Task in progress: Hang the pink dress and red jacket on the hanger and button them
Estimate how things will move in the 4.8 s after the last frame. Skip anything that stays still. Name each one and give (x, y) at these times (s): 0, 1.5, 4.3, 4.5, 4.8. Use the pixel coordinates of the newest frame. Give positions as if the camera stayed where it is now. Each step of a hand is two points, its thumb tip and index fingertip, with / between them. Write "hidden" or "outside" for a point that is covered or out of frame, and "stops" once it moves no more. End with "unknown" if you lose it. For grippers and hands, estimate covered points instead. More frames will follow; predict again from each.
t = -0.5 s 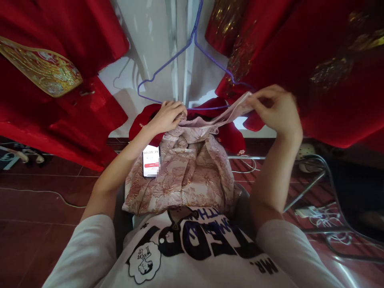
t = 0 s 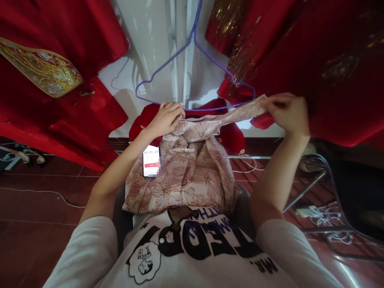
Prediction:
red jacket with flower buttons: (207, 110) (207, 110) (186, 93) (193, 87) (197, 88)
left hand: (175, 118)/(184, 117) (131, 93)/(127, 88) (168, 78)/(152, 86) (172, 76)/(156, 85) (174, 82)/(160, 88)
right hand: (263, 105)/(259, 100) (234, 74)/(229, 79) (211, 87)/(219, 93) (231, 88)/(227, 77) (272, 86)/(260, 78)

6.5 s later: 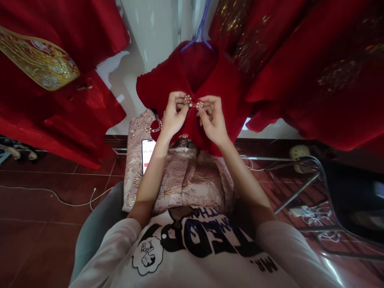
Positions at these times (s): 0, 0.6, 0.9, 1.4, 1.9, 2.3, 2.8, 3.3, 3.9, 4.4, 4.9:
left hand: (192, 101)/(189, 93) (191, 108)/(193, 106) (192, 109)/(192, 107) (191, 108)/(192, 108) (191, 110)/(191, 112) (190, 109)/(192, 112) (190, 110)/(193, 111) (195, 111)/(197, 114) (187, 107)/(189, 106) (188, 108)/(193, 104) (188, 105)/(191, 101)
right hand: (198, 108)/(196, 96) (199, 109)/(194, 94) (199, 110)/(194, 95) (199, 114)/(193, 105) (201, 118)/(192, 107) (202, 119)/(193, 107) (199, 120)/(193, 107) (197, 121)/(194, 104) (199, 107)/(200, 96) (195, 107)/(196, 98) (192, 101)/(194, 99)

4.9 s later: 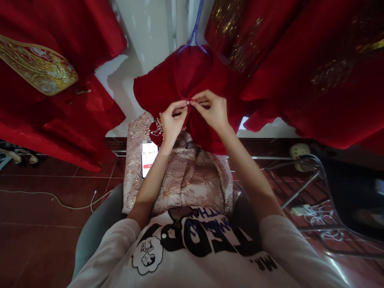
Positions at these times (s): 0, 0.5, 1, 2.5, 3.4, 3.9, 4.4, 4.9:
right hand: (190, 103)/(191, 101) (188, 102)/(190, 99) (188, 105)/(191, 101) (200, 122)/(206, 116) (169, 133)/(179, 122) (174, 127)/(177, 123) (176, 130)/(168, 125) (171, 132)/(167, 122)

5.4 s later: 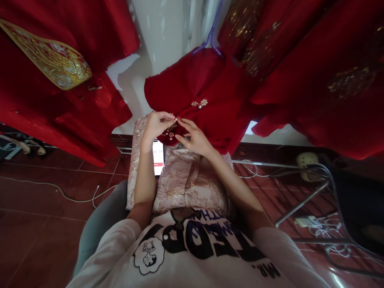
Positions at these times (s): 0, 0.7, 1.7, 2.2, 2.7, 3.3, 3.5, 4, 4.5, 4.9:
left hand: (173, 122)/(175, 119) (171, 142)/(174, 142) (172, 141)/(167, 139) (169, 139)/(169, 139) (167, 136)/(171, 134) (171, 141)/(171, 138) (173, 141)/(171, 134) (173, 137)/(172, 134) (179, 137)/(175, 132) (171, 113)/(173, 116)
right hand: (175, 135)/(174, 122) (198, 145)/(194, 141) (176, 142)/(173, 142) (176, 142)/(172, 141) (182, 146)/(179, 146) (179, 144)/(175, 140) (180, 142)/(176, 142) stops

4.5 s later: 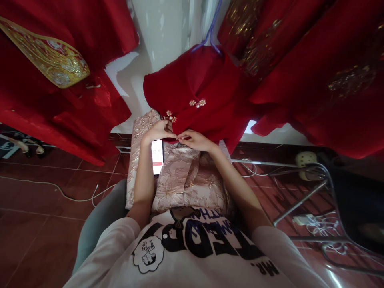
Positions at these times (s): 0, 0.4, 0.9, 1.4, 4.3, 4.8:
pink floral dress: (184, 175) (184, 175) (184, 175) (184, 175) (190, 162) (190, 163)
red jacket with flower buttons: (197, 102) (197, 102) (197, 102) (199, 100) (198, 94) (198, 108)
purple wire hanger: (206, 44) (206, 44) (206, 44) (206, 44) (205, 74) (204, 73)
left hand: (178, 135)/(174, 130) (170, 111)/(172, 115) (182, 120)/(180, 121) (198, 108)/(199, 101) (146, 72)/(158, 91) (153, 96)/(156, 107)
right hand: (178, 141)/(175, 140) (178, 142)/(176, 142) (180, 146)/(179, 147) (186, 149)/(183, 150) (246, 89)/(253, 89) (253, 90)/(248, 84)

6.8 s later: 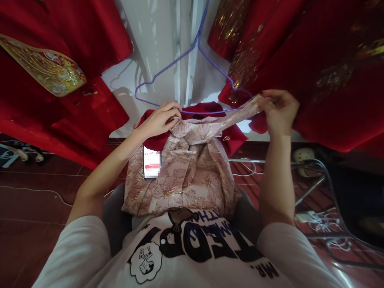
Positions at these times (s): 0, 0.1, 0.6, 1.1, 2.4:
left hand: (177, 120)/(179, 122) (177, 120)/(180, 122) (179, 116)/(181, 117) (137, 102)/(136, 95) (152, 119)/(151, 115)
right hand: (257, 102)/(261, 93) (256, 98)/(262, 90) (229, 91)/(231, 78) (235, 78)/(233, 76) (231, 79)/(230, 79)

